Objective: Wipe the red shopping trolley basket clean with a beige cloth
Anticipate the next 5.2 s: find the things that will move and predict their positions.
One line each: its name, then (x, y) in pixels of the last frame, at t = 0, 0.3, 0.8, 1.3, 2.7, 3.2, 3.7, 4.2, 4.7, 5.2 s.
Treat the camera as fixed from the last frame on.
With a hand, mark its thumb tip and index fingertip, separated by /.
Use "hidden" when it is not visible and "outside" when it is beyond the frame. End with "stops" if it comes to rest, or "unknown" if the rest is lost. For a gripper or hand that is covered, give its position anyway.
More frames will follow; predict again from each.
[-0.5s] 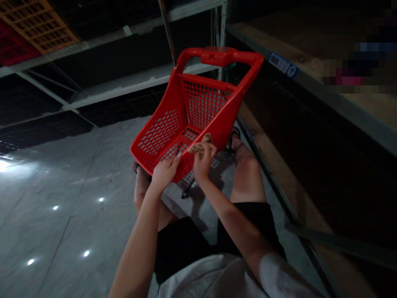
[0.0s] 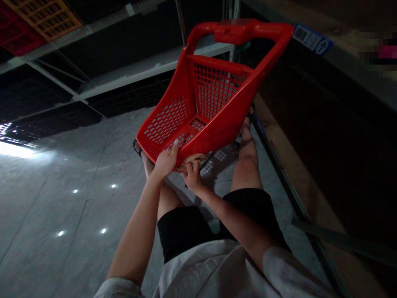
red shopping trolley: (202, 108) (200, 111) (197, 116) (192, 114) (188, 125) (187, 124) (190, 126) (190, 119) (192, 126) (193, 125)
beige cloth: (192, 161) (191, 159) (189, 150) (210, 123) (237, 132) (237, 124) (213, 154) (194, 166) (194, 171) (187, 167)
right hand: (183, 170)/(179, 166) (182, 170)/(176, 171) (182, 161)/(179, 159) (212, 133)/(206, 133) (236, 140)/(231, 136) (231, 139)/(228, 133) (213, 151)/(210, 145) (195, 169)/(192, 169) (193, 179)/(188, 177) (184, 180)/(181, 178)

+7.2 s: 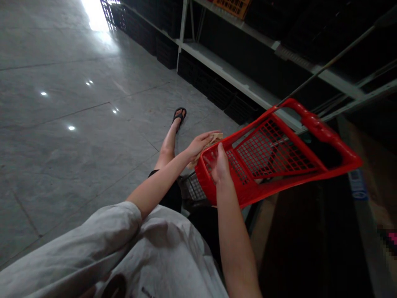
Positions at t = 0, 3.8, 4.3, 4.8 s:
red shopping trolley: (261, 161) (231, 139) (227, 136) (227, 136)
beige cloth: (211, 142) hidden (193, 138) (200, 145)
right hand: (218, 142)/(213, 139) (229, 150)/(215, 147) (215, 149)/(208, 143) (217, 148)/(208, 144)

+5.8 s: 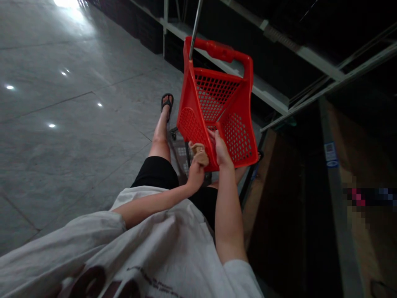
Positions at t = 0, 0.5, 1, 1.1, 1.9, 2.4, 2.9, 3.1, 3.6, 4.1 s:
red shopping trolley: (216, 114) (216, 118) (215, 122) (218, 122) (221, 119) (221, 115) (223, 118) (221, 120) (232, 122) (234, 121)
beige cloth: (199, 153) (197, 138) (195, 120) (194, 116) (212, 119) (219, 138) (205, 124) (213, 135) (220, 128) (210, 143)
right hand: (216, 129)/(204, 128) (215, 135)/(205, 134) (220, 149)/(214, 144) (225, 146)/(219, 144) (256, 135)/(241, 143) (245, 141)/(250, 133) (207, 129)/(213, 116) (222, 141)/(221, 136) (226, 137)/(227, 124) (208, 144)/(206, 136)

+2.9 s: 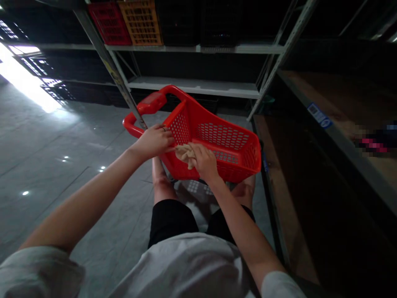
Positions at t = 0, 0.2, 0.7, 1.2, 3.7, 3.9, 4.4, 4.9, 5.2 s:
red shopping trolley: (198, 141) (197, 143) (207, 141) (208, 139) (206, 140) (198, 127) (205, 140) (204, 135) (199, 133)
beige cloth: (186, 154) (200, 158) (201, 150) (201, 165) hidden (200, 144) (229, 142) (245, 128) (226, 126)
left hand: (174, 147)/(171, 145) (166, 141)/(164, 144) (184, 142)/(189, 137) (177, 141)/(170, 139) (194, 127)/(197, 128) (200, 130)/(198, 135) (183, 123)/(178, 132) (196, 131)/(190, 137) (179, 122)/(184, 133)
right hand: (190, 156)/(189, 143) (210, 159)/(207, 154) (210, 155)/(205, 143) (200, 168)/(195, 161) unknown

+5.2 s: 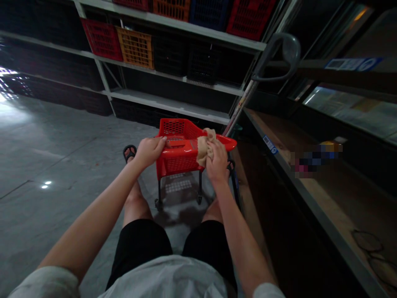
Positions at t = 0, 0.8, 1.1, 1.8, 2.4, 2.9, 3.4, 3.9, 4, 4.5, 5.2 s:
red shopping trolley: (183, 151) (182, 150) (183, 155) (184, 154) (187, 153) (191, 161) (193, 157) (196, 161) (194, 159) (193, 162) (195, 155)
beige cloth: (206, 147) (195, 167) (215, 159) (172, 157) (182, 154) (173, 163) (207, 166) (199, 182) (215, 177) (194, 189) (163, 158)
left hand: (165, 140)/(168, 150) (182, 159)/(188, 163) (187, 157)/(195, 154) (173, 163)/(174, 153) (179, 151)/(181, 149) (173, 163)/(174, 158) (205, 171)/(205, 161) (200, 188)/(207, 185) (215, 187)/(223, 183) (194, 193)/(201, 191) (157, 158)/(162, 153)
right hand: (209, 156)/(205, 144) (203, 171)/(198, 160) (219, 165)/(214, 156) (190, 154)/(186, 143) (197, 165)/(191, 161) (230, 172)/(223, 170) (217, 165)/(216, 168) (223, 159)/(217, 163) (226, 156)/(220, 159) (221, 156)/(217, 161) (201, 154)/(201, 158)

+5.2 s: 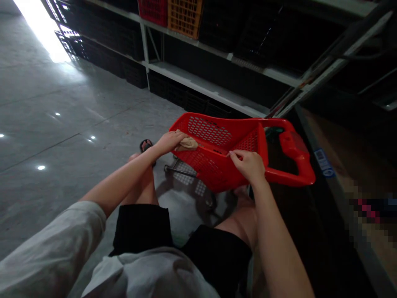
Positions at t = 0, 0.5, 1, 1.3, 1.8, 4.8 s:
red shopping trolley: (223, 151) (221, 132) (227, 125) (226, 129) (232, 126) (222, 131)
beige cloth: (186, 143) (196, 132) (217, 138) (251, 138) (225, 136) hidden
left hand: (181, 142)/(187, 138) (191, 132)/(194, 128) (209, 139)/(219, 127) (201, 132)/(192, 138) (207, 135)/(197, 142) (215, 142)/(210, 145)
right hand: (231, 153)/(228, 156) (227, 133)/(226, 130) (220, 141)/(219, 133) (239, 145)/(244, 137) (213, 144)/(214, 139) unknown

